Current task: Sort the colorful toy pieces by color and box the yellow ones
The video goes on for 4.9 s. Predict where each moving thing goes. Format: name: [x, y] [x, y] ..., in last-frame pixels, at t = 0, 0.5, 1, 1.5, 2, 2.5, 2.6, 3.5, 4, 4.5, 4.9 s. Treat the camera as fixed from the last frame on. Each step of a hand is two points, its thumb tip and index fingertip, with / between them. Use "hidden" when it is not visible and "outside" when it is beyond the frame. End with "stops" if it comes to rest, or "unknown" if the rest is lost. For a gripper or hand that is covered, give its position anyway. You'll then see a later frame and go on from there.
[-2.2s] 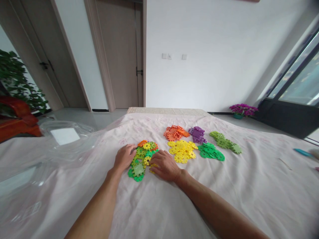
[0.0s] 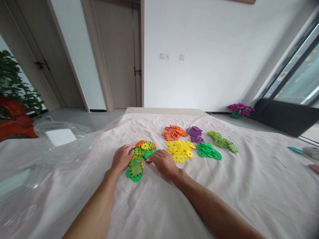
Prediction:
green snowflake disc: [148, 155] [148, 155] [148, 155] [148, 155] [151, 159] [166, 147] [175, 143] hidden hidden hidden hidden
right hand: [150, 160]/[148, 161] [171, 146]/[169, 147] [161, 154]/[157, 151] [152, 164]/[150, 161] [151, 164]/[153, 162] [168, 144]/[168, 147] [177, 140]/[176, 142] [207, 140]/[206, 140] [162, 152]/[160, 150] [156, 165]/[156, 164] [154, 169]/[152, 157]

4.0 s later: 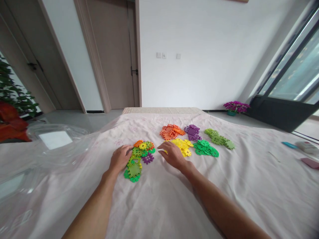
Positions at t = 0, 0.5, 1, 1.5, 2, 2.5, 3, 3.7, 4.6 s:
purple gear piece: [148, 159] [150, 161] [152, 161] [169, 139] hidden hidden hidden hidden hidden
right hand: [160, 152]/[158, 150] [154, 165]/[154, 163] [152, 168]/[150, 156] [173, 138]/[171, 136] unknown

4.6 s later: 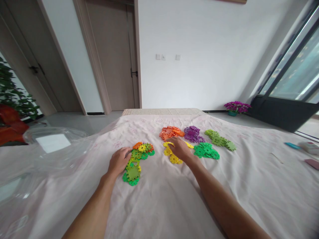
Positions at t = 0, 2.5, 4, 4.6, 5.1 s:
lime solid square piece: [133, 173] [215, 138] hidden hidden hidden
lime square frame piece: hidden [142, 169] [194, 130] hidden hidden
right hand: [170, 144]/[166, 142] [212, 138]/[210, 133] [201, 132]/[198, 134] unknown

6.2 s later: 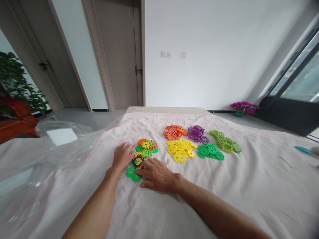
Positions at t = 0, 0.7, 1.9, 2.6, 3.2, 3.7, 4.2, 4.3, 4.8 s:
green snowflake disc: [137, 177] [184, 139] hidden hidden hidden hidden hidden hidden hidden
green snowflake disc: [131, 173] [131, 173] [131, 173] [134, 179] [182, 139] hidden hidden hidden hidden
right hand: [140, 189]/[137, 174] [187, 138]/[183, 137] [141, 181]/[135, 172] [134, 187]/[135, 179] [184, 138]/[183, 139] [209, 142]/[208, 140] [161, 154]/[157, 150] [155, 159]/[151, 152] [153, 157]/[153, 158]

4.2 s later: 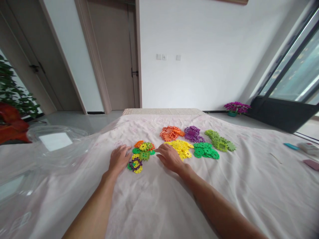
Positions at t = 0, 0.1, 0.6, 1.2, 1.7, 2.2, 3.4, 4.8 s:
lime gear piece: [145, 156] [145, 156] [146, 155] [194, 131] hidden hidden hidden hidden
right hand: [158, 155]/[154, 152] [152, 161]/[148, 154] [151, 158]/[151, 159] [200, 134]/[197, 136] unknown

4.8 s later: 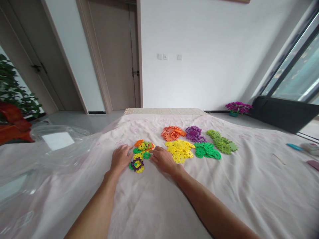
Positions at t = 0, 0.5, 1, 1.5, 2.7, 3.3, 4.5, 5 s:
green snowflake disc: [147, 155] [150, 152] [193, 138] hidden hidden hidden hidden hidden
purple square frame piece: [138, 164] [138, 164] [138, 164] [138, 164] [175, 135] [198, 134] hidden hidden
yellow snowflake disc: [140, 169] [140, 169] [140, 169] [140, 169] [140, 169] [140, 169] [155, 152] [179, 144]
right hand: [151, 158]/[149, 155] [154, 151]/[154, 154] [197, 136]/[194, 136] [198, 137]/[195, 136] [179, 135]/[176, 134] [203, 136]/[201, 131] [158, 151]/[155, 151] [178, 143]/[174, 141]

